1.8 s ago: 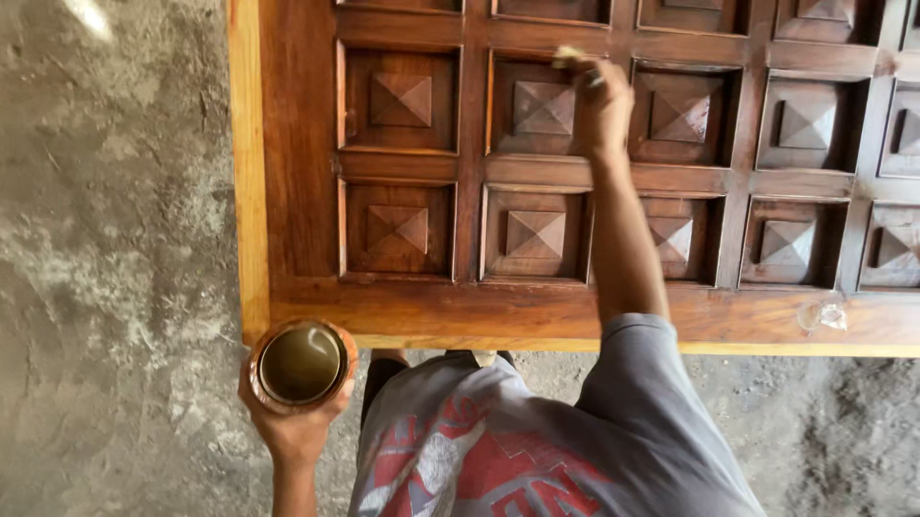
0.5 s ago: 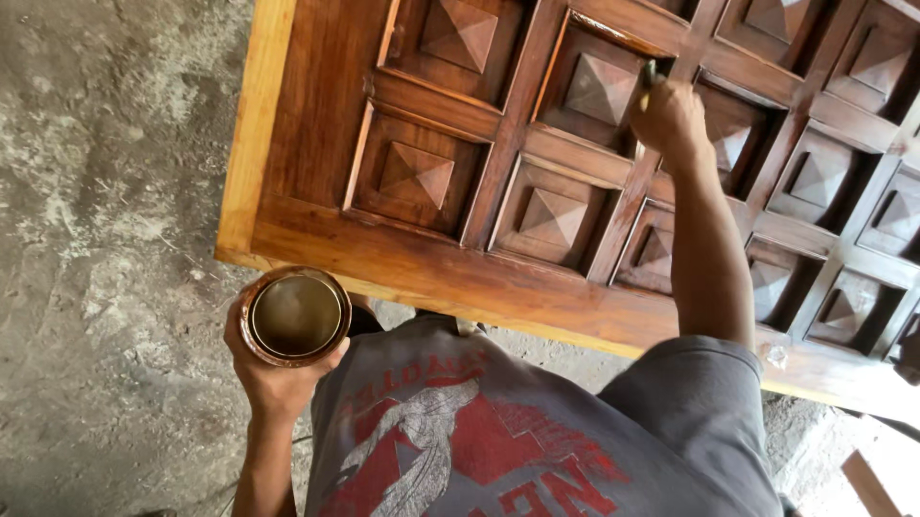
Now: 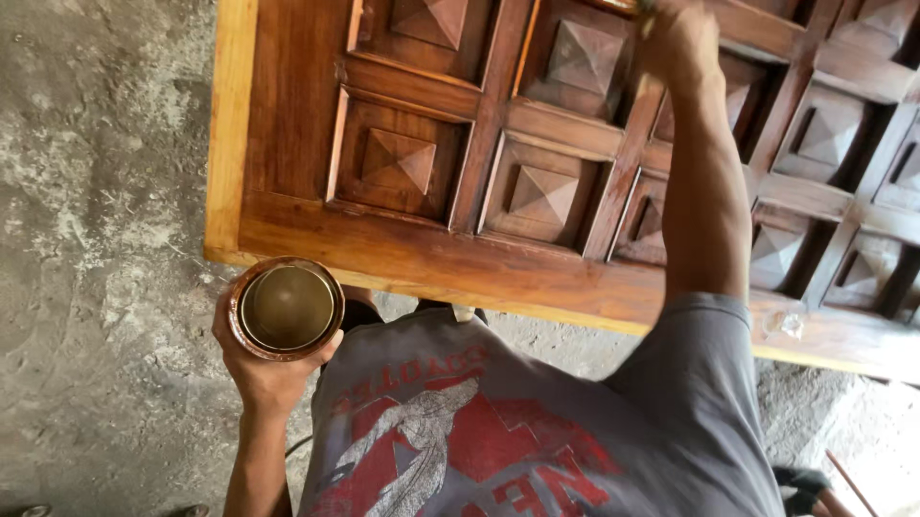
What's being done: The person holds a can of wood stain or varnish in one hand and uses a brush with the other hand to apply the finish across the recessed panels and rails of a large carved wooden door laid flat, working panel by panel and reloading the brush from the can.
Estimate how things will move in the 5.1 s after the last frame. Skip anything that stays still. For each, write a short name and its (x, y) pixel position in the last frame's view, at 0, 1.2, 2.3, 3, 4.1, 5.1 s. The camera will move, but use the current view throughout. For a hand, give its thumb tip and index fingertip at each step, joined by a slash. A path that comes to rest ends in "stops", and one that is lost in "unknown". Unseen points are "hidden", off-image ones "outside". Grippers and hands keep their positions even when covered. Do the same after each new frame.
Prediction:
open orange varnish can: (286, 309) (280, 309) (285, 287) (272, 306) (243, 314) (281, 272)
paintbrush with yellow handle: (641, 36) (557, 58) (590, 135) (616, 90) outside (608, 59)
left hand: (339, 334)/(229, 290) (335, 335)/(223, 291) (337, 320)/(230, 269) (331, 333)/(227, 286) (306, 333)/(211, 285) (333, 306)/(233, 249)
right hand: (644, 30)/(648, 28) (557, 54)/(561, 36) (589, 141)/(589, 127) (598, 85)/(604, 80) outside (592, 67)/(599, 72)

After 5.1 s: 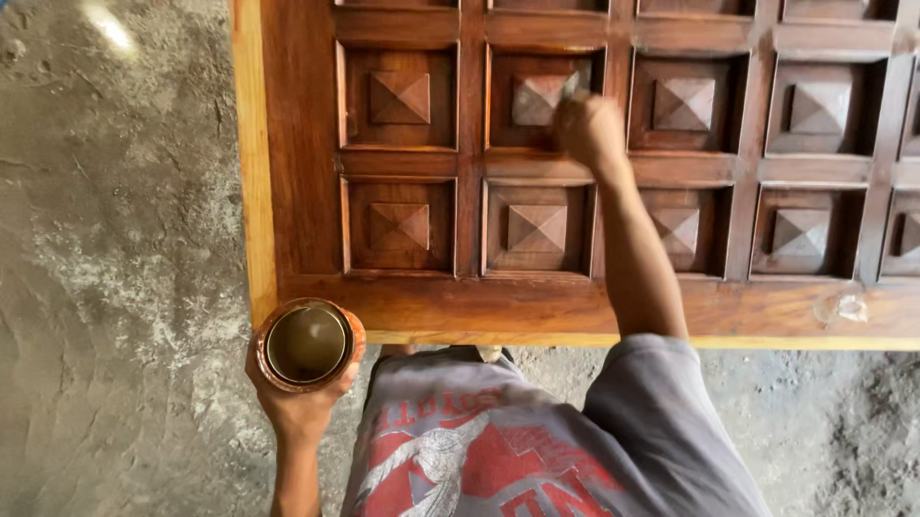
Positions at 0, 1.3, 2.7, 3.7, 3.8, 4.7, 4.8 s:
open orange varnish can: (309, 343) (287, 371) (277, 385) (288, 371) (290, 371) (330, 367) (335, 365)
paintbrush with yellow handle: (571, 98) (556, 66) (522, 81) (507, 53) (492, 62) (608, 260) (608, 299)
left hand: (356, 366)/(268, 330) (338, 385)/(247, 353) (331, 395)/(243, 363) (342, 386)/(254, 356) (345, 385)/(258, 353) (378, 388)/(310, 344) (381, 385)/(311, 343)
right hand: (558, 108)/(565, 110) (545, 67)/(549, 64) (526, 71)/(528, 67) (502, 52)/(507, 50) (495, 50)/(493, 42) (610, 260)/(605, 253) (602, 299)/(601, 289)

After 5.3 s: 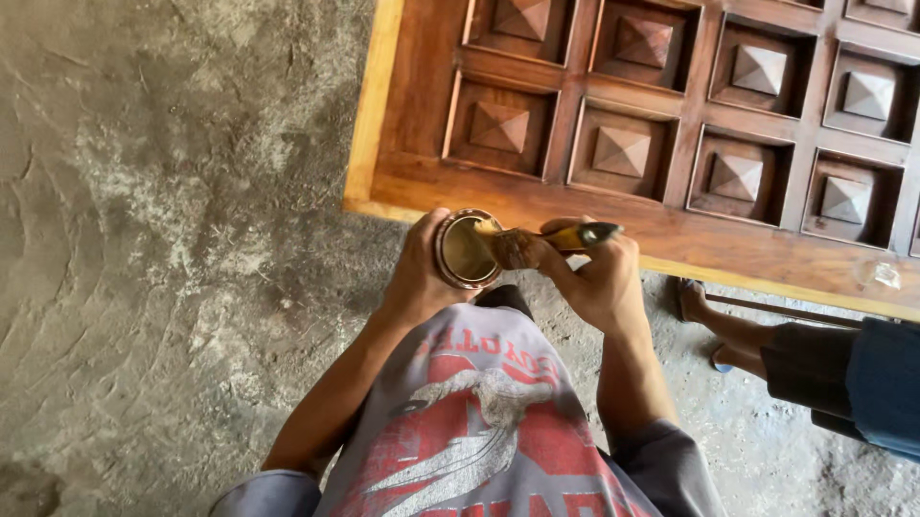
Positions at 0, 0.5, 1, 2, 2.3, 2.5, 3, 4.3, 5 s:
open orange varnish can: (469, 250) (453, 286) (461, 280) (478, 215) (439, 221) (414, 219) (380, 195) (376, 189) (366, 194)
paintbrush with yellow handle: (546, 241) (470, 272) (498, 265) (642, 129) (627, 106) (632, 114) (640, 135) (609, 137) (599, 152)
left hand: (482, 283)/(441, 211) (461, 316)/(422, 250) (463, 311)/(430, 244) (502, 248)/(449, 183) (474, 248)/(413, 193) (455, 243)/(386, 196) (427, 220)/(356, 175) (421, 218)/(346, 171) (413, 224)/(334, 179)
right hand: (542, 246)/(547, 242) (453, 282)/(464, 268) (483, 274)/(493, 269) (656, 123)/(656, 120) (627, 104)/(627, 95) (626, 109)/(637, 107) (638, 135)/(639, 117) (600, 122)/(603, 131) (597, 133)/(603, 144)

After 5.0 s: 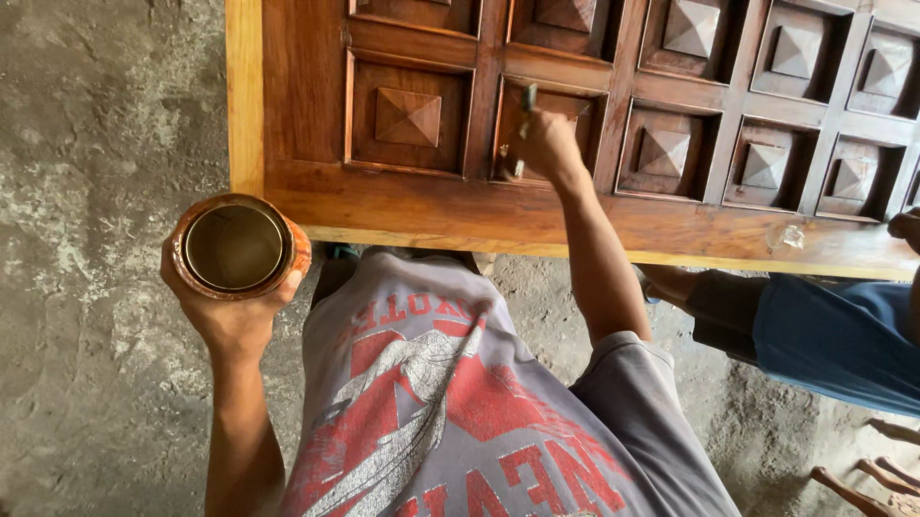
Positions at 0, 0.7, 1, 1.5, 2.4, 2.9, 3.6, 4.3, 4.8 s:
open orange varnish can: (236, 247) (251, 241) (254, 242) (245, 244) (244, 245) (261, 234) (241, 262) stops
paintbrush with yellow handle: (520, 132) (505, 135) (545, 144) (571, 157) (568, 167) (571, 168) (599, 100) (583, 138) (600, 88)
left hand: (302, 273)/(190, 233) (314, 266)/(203, 224) (317, 269)/(210, 223) (306, 274)/(194, 233) (305, 277)/(197, 233) (318, 264)/(215, 219) (306, 283)/(192, 257) stops
right hand: (516, 110)/(524, 123) (499, 131)/(495, 128) (533, 142)/(531, 139) (556, 152)/(555, 144) (559, 158)/(554, 160) (574, 166)/(577, 159) (585, 101)/(591, 98) (570, 143)/(581, 135) (591, 80)/(601, 84)

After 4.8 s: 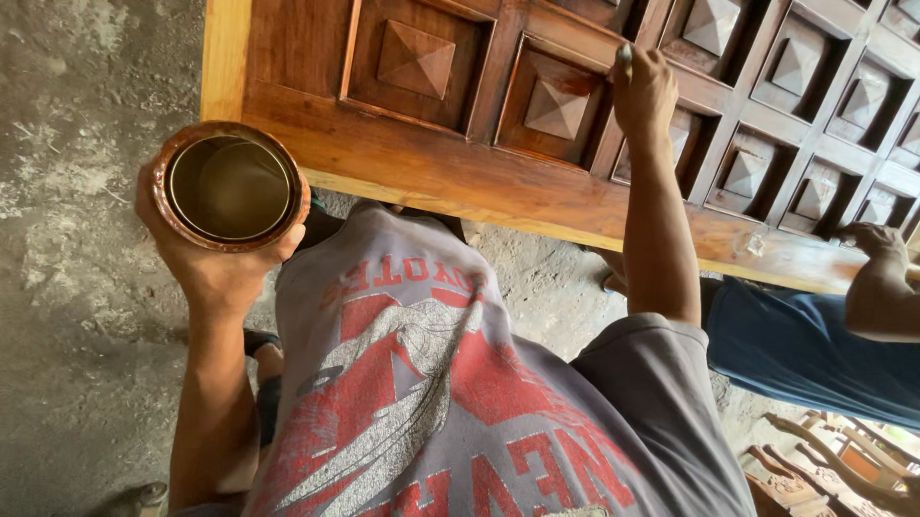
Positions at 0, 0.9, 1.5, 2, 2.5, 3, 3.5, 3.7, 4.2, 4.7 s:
open orange varnish can: (227, 187) (286, 181) (270, 179) (279, 185) (274, 192) (271, 182) (287, 173) (281, 173) stops
paintbrush with yellow handle: (622, 65) (590, 78) (605, 77) (619, 30) (659, 57) (656, 55) (585, 71) (627, 87) (663, 89) (556, 82)
left hand: (307, 225)/(170, 171) (343, 222)/(231, 157) (328, 224)/(211, 150) (331, 228)/(224, 152) (330, 233)/(219, 163) (332, 224)/(219, 154) (341, 215)/(235, 145) (337, 215)/(228, 145) (334, 219)/(226, 139) (332, 221)/(221, 140)
right hand: (616, 54)/(623, 60) (596, 72)/(592, 65) (601, 75)/(603, 62) (608, 18)/(607, 17) (655, 37)/(648, 20) (654, 36)/(654, 28) (609, 68)/(606, 60) (613, 83)/(617, 78) (662, 78)/(670, 78) (558, 77)/(559, 70)

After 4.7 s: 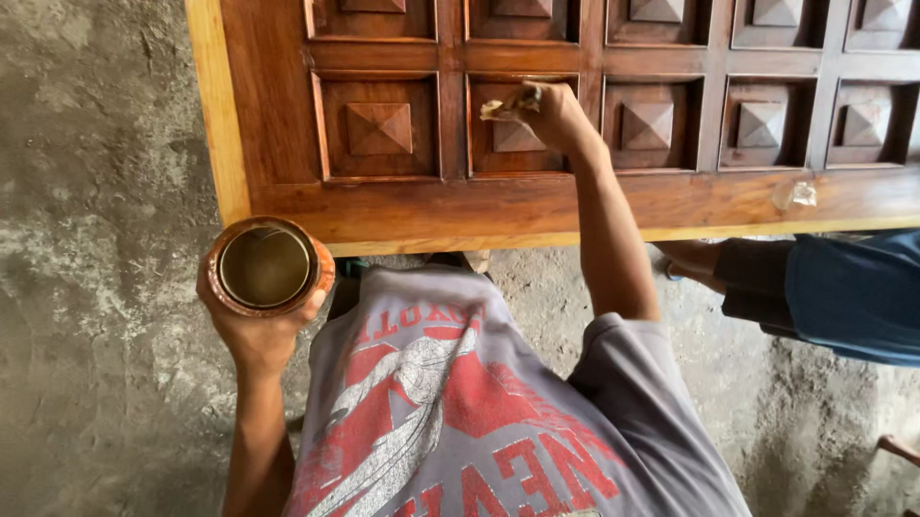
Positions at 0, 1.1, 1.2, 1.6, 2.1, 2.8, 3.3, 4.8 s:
open orange varnish can: (267, 267) (274, 261) (276, 259) (276, 264) (274, 259) (261, 256) (263, 252) (269, 240)
paintbrush with yellow handle: (512, 105) (536, 147) (563, 136) (574, 135) (496, 152) (501, 113) (491, 89) (460, 214)
left hand: (322, 292)/(216, 252) (328, 288)/(229, 248) (331, 288)/(233, 245) (331, 290)/(231, 250) (328, 286)/(230, 243) (317, 283)/(214, 240) (321, 280)/(215, 237) (326, 265)/(258, 215)
right hand: (512, 100)/(511, 94) (542, 145)/(549, 147) (555, 125)/(559, 130) (566, 136)/(563, 132) (508, 147)/(508, 139) (492, 120)/(499, 125) (488, 102)/(485, 101) (466, 219)/(467, 205)

